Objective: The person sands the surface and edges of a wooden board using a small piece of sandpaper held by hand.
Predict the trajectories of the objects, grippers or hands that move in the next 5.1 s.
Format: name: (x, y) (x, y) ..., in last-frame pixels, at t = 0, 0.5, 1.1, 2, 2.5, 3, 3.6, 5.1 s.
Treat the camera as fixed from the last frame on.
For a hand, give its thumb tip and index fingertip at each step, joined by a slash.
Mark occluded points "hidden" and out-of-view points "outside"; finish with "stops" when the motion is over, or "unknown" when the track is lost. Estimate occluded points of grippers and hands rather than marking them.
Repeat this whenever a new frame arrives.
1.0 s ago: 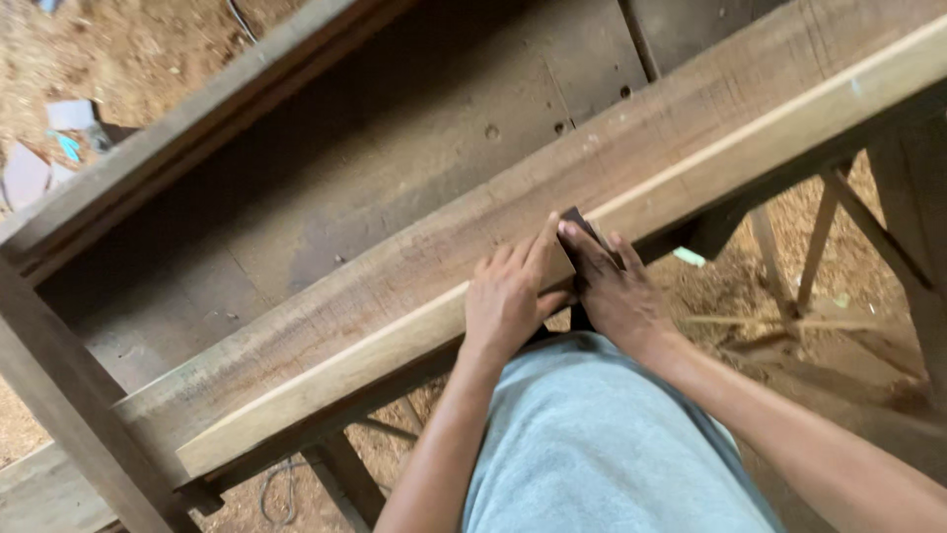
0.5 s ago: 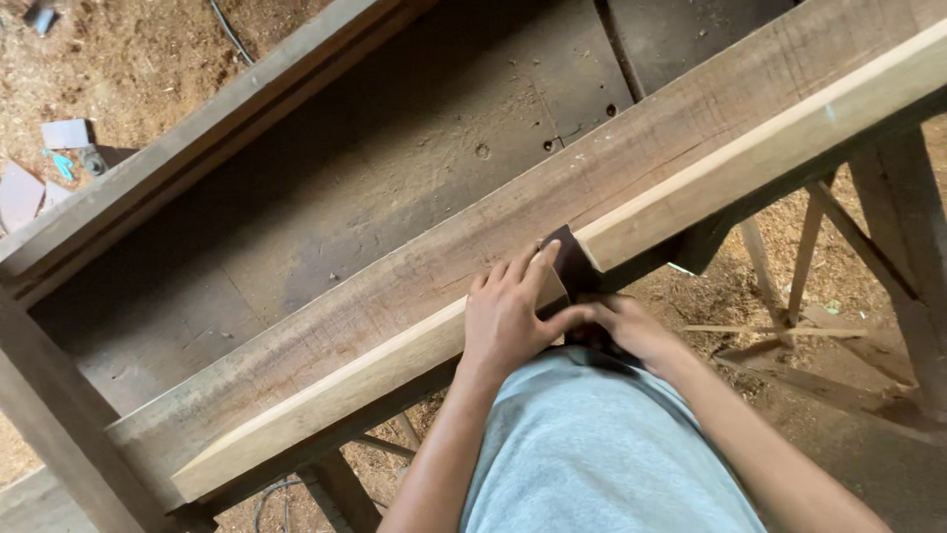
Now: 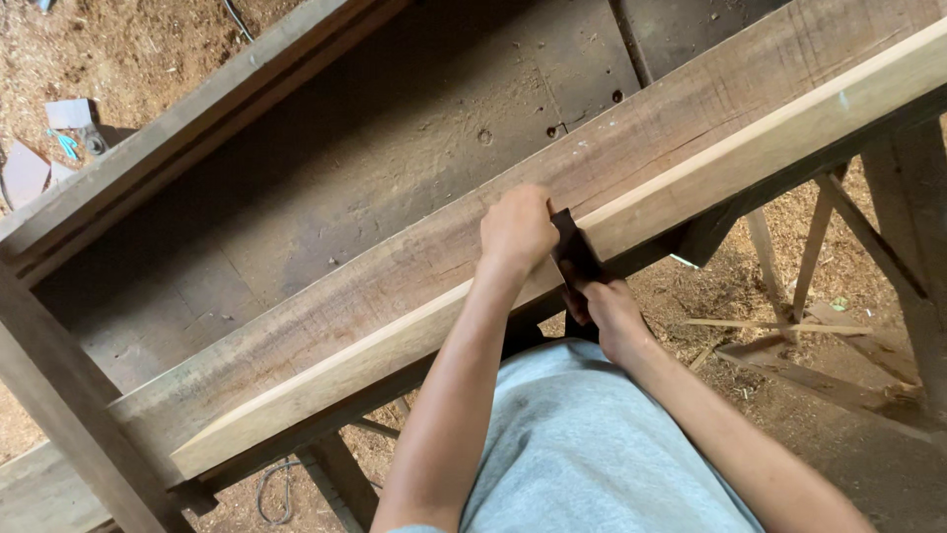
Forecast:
small dark piece of sandpaper: (576, 255) (572, 245) (562, 238) (552, 249) (554, 249) (558, 249) (563, 252) (538, 153)
left hand: (544, 224)/(548, 217) (553, 225)/(557, 205) (519, 237)/(515, 233) (483, 228)/(481, 237) (485, 230)/(483, 240) (481, 227)/(481, 237) stops
right hand: (570, 269)/(569, 285) (568, 262)/(561, 278) (581, 305)/(581, 213) (571, 290)/(529, 210) (567, 284)/(528, 197) (572, 284)/(528, 200) (575, 280)/(529, 195) (554, 230)/(510, 114)

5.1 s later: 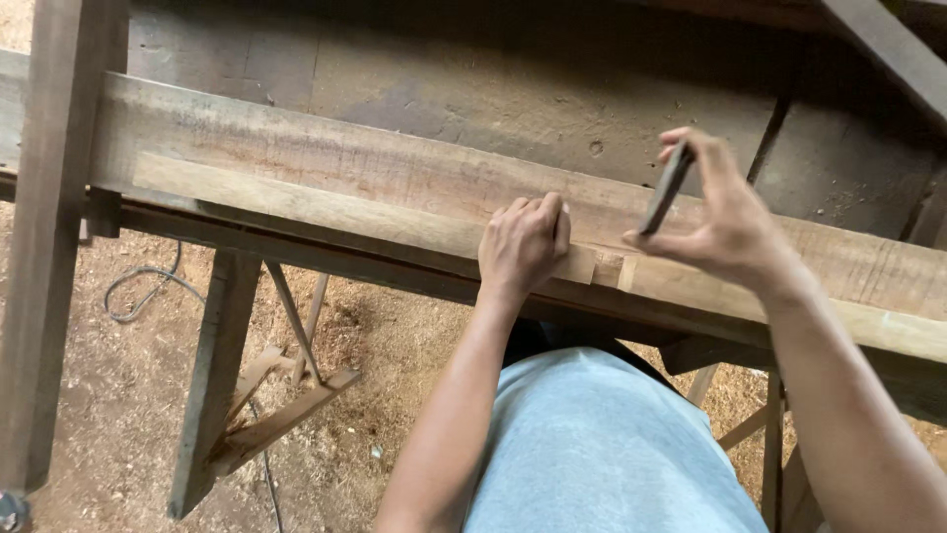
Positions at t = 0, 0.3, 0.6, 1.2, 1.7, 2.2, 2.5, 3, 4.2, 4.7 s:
small dark piece of sandpaper: (666, 188) (632, 222) (627, 242) (609, 250) (607, 266) (605, 266) (604, 269) (606, 268) (634, 282) (687, 230)
left hand: (562, 206)/(552, 216) (562, 205)/(553, 215) (560, 204)/(551, 217) (560, 207)/(550, 215) (560, 205)/(550, 215) (560, 205)/(550, 213) (559, 207)/(551, 216) (560, 205)/(548, 215) (583, 223)/(569, 230) (585, 230)/(575, 233)
right hand: (628, 252)/(667, 146) (613, 236)/(651, 179) (610, 249)/(622, 226) (588, 257)/(599, 233) (588, 273)/(596, 246) (578, 267)/(591, 247) (579, 268)/(593, 257) (580, 267)/(594, 252) (618, 257)/(631, 244) (659, 211)/(677, 198)

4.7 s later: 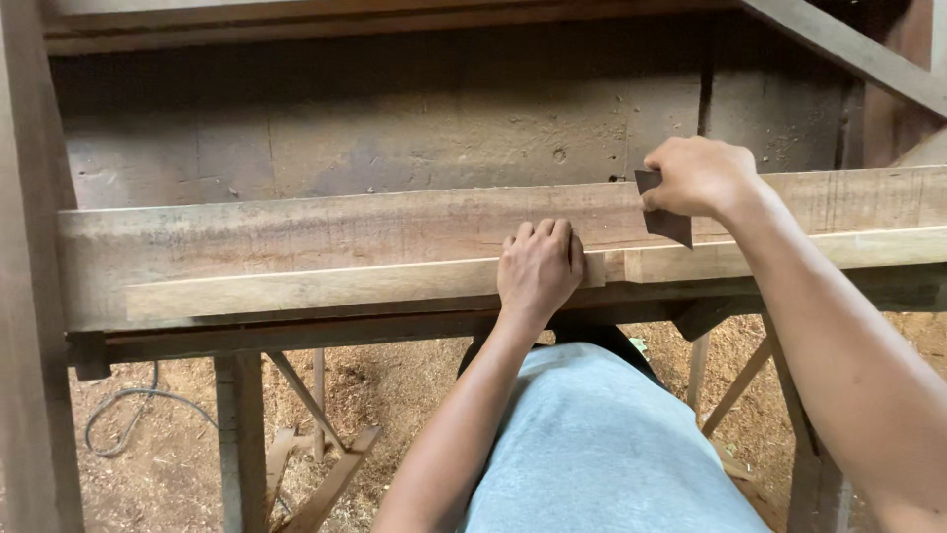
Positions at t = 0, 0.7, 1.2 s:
small dark piece of sandpaper: (664, 212) (633, 264) (628, 262)
right hand: (636, 202)/(646, 186) (614, 243)/(625, 242) (606, 252)/(615, 246)

